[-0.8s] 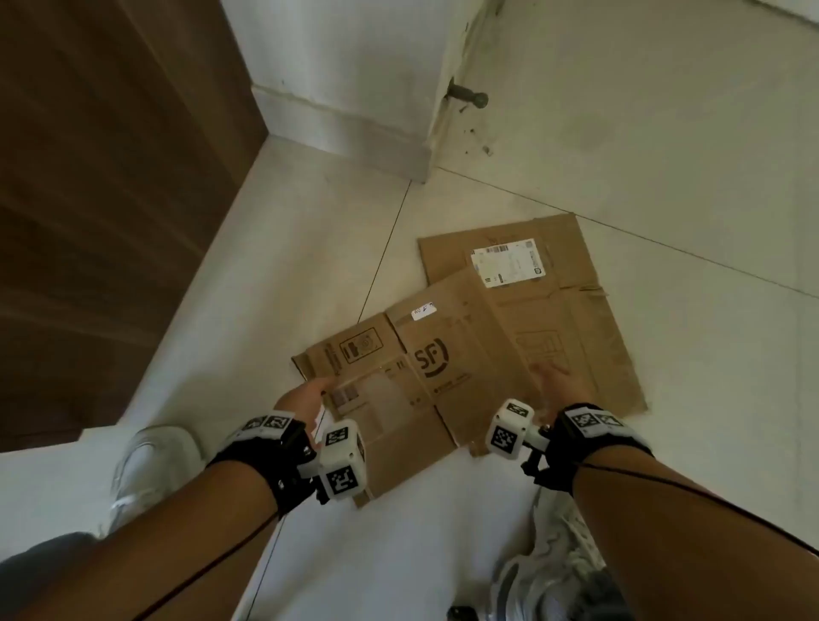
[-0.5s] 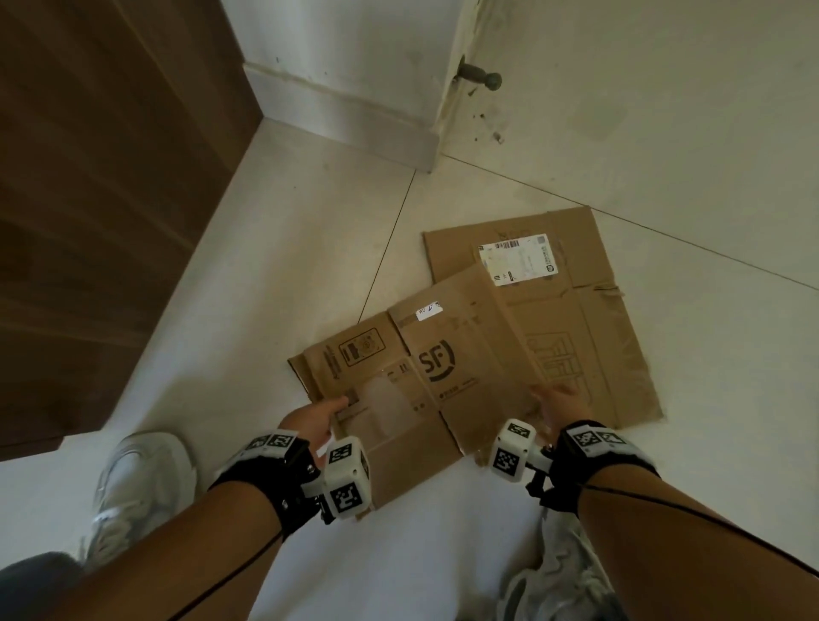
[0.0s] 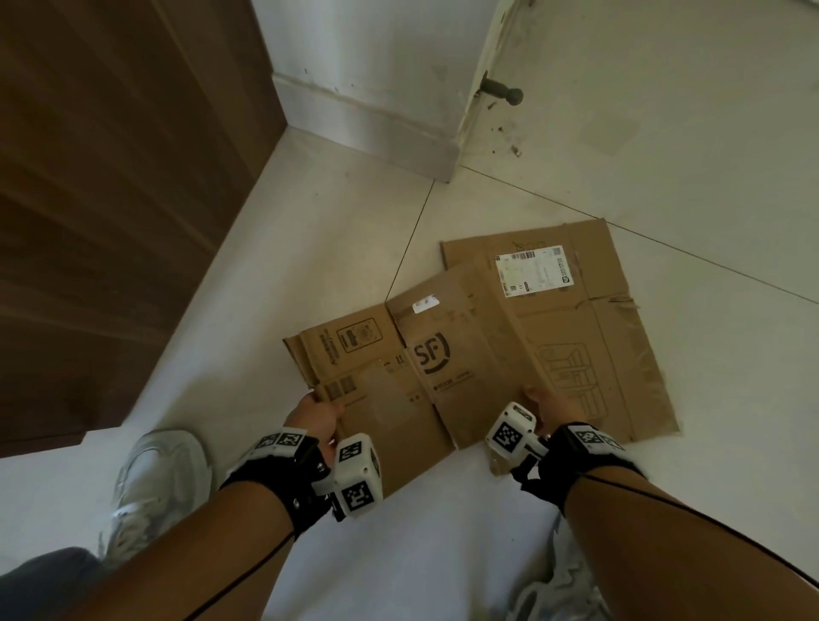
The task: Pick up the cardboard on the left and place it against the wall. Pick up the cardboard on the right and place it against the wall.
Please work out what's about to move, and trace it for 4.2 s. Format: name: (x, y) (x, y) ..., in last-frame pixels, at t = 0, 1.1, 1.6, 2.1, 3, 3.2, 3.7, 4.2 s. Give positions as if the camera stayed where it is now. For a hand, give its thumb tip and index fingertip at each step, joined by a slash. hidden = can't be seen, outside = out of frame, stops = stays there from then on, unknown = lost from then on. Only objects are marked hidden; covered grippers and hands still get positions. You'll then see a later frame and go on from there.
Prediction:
flattened cardboard box with SF logo: (415, 374) (309, 227) (310, 231) (310, 231) (310, 231) (310, 231) (310, 231) hidden
flattened cardboard box with white shipping label: (566, 335) (566, 335) (566, 335) (566, 335) (510, 337) (489, 323) (390, 291) (338, 256)
left hand: (340, 402)/(330, 394) (279, 289)/(281, 301) (290, 312)/(291, 322) (458, 350)/(455, 354) (444, 363)/(433, 342) (410, 347)/(405, 321) (306, 268)/(293, 266) (238, 241)/(230, 247)
right hand: (521, 388)/(520, 400) (378, 228)/(379, 232) (438, 220)/(433, 235) (624, 333)/(625, 348) (596, 351)/(599, 364) (572, 371)/(566, 356) (467, 348)/(466, 328) (406, 317)/(424, 290)

